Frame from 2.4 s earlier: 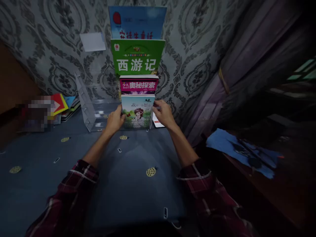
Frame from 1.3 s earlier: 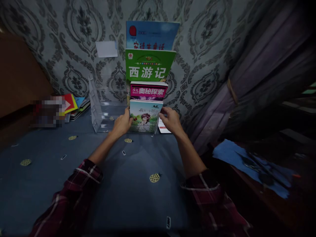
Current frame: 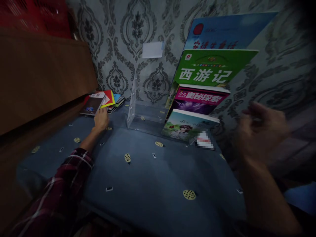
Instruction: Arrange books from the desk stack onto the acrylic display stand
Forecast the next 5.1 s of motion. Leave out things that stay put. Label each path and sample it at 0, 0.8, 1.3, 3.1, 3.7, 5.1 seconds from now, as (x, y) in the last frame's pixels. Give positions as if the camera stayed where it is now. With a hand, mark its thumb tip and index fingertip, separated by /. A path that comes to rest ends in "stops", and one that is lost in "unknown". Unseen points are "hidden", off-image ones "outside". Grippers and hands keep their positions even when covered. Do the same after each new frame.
dark blue cartoon book with gold title and brown back cover: (92, 105) (93, 106) (95, 109) (103, 126) (108, 134) (154, 160)
left hand: (108, 115)/(107, 111) (94, 116)/(94, 110) (97, 119)/(97, 116) (105, 120)/(101, 115) (106, 128)/(99, 124) (145, 153)/(142, 150)
right hand: (243, 117)/(243, 105) (157, 166)/(148, 164) (157, 165)/(146, 163) (156, 164)/(149, 165) (156, 164)/(149, 165) (169, 158)/(166, 149)

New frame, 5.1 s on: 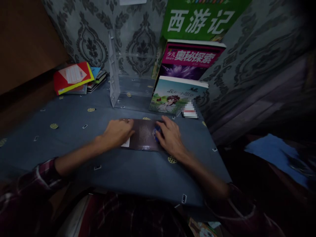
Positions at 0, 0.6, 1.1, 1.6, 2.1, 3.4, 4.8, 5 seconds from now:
left hand: (132, 129)/(129, 127) (130, 127)/(136, 124) (125, 119)/(131, 118) (127, 121)/(131, 119) (127, 121)/(131, 120) (159, 126)/(165, 123) (152, 149)/(162, 140) (149, 144)/(160, 137)
right hand: (157, 130)/(154, 123) (149, 132)/(146, 123) (124, 139)/(119, 132) (128, 148)/(121, 141) (154, 134)/(152, 124) (173, 125)/(173, 114) (163, 131)/(157, 126) (167, 128)/(158, 126)

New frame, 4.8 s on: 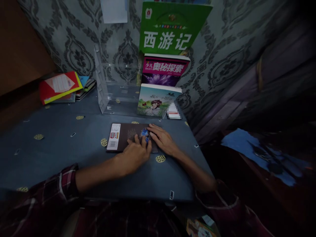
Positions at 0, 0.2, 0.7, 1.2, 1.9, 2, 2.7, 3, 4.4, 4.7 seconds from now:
dark blue cartoon book with gold title and brown back cover: (132, 138) (133, 135) (146, 119) (137, 142) stops
left hand: (141, 151)/(150, 142) (138, 147)/(147, 139) (139, 114)/(141, 116) (133, 123)/(131, 123) (129, 130)/(132, 126) (128, 129)/(131, 124) (127, 129)/(131, 125) (142, 132)/(148, 129) (126, 144)/(132, 138) (126, 143)/(131, 137)
right hand: (150, 133)/(144, 129) (152, 130)/(146, 129) (159, 125)/(155, 118) (149, 132)/(148, 130) (143, 133)/(139, 130) (134, 137)/(129, 130) (151, 131)/(144, 126) (154, 129)/(146, 123) (125, 181)/(116, 164) (146, 150)/(140, 140)

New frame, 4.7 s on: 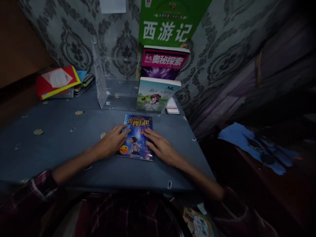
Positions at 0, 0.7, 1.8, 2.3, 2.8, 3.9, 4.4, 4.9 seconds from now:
dark blue cartoon book with gold title and brown back cover: (137, 137) (135, 138) (121, 134) (121, 134) (121, 133) (118, 129) (118, 129) (120, 130)
left hand: (126, 137)/(131, 132) (140, 151)/(140, 141) (138, 140)/(134, 138) (137, 138)/(134, 138) (127, 147)/(128, 133) (115, 150)/(118, 144) (114, 152)/(117, 147) (111, 135)/(114, 132)
right hand: (145, 144)/(140, 134) (151, 122)/(147, 119) (148, 127)/(142, 129) (149, 127)/(143, 129) (143, 140)/(138, 137) (127, 145)/(120, 143) (121, 150)/(114, 148) (115, 163)/(111, 158)

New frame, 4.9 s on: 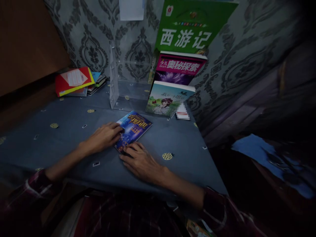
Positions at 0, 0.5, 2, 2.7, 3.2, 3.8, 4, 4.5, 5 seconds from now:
dark blue cartoon book with gold title and brown back cover: (130, 131) (128, 132) (144, 134) (168, 107) (179, 73) (169, 94) (168, 95) stops
left hand: (121, 134)/(123, 132) (129, 124)/(128, 120) (137, 119)/(138, 118) (161, 92)/(158, 93) (167, 61)/(166, 63) (155, 87)/(152, 78) (154, 89)/(154, 88) (153, 92)/(155, 87) (153, 93)/(155, 90)
right hand: (123, 162)/(119, 157) (137, 136)/(140, 126) (153, 128)/(151, 125) (178, 106)/(175, 106) (191, 79)/(188, 79) (180, 98)/(178, 98) (178, 101)/(177, 100) (179, 105)/(177, 99) (178, 106)/(181, 97)

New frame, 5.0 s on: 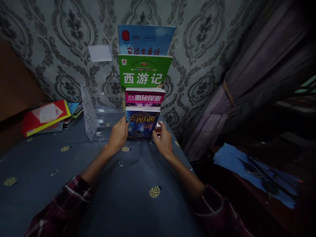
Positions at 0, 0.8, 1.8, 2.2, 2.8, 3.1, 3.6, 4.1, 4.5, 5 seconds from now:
thin red booklet with white panel: (46, 116) (46, 116) (46, 116) (46, 116) (44, 115) (47, 115) (44, 118) (43, 119) (42, 121) (44, 134)
left hand: (128, 122)/(130, 119) (127, 123)/(130, 120) (127, 126)/(129, 119) (119, 133)/(121, 124) (60, 123)/(55, 117) (64, 120)/(55, 114) (60, 124)/(57, 117) (62, 125)/(55, 120) (56, 127)/(55, 125) (50, 146)/(56, 143)
right hand: (154, 131)/(155, 121) (153, 131)/(153, 121) (153, 135)/(154, 125) (151, 141)/(153, 133) (134, 156)/(131, 157) stops

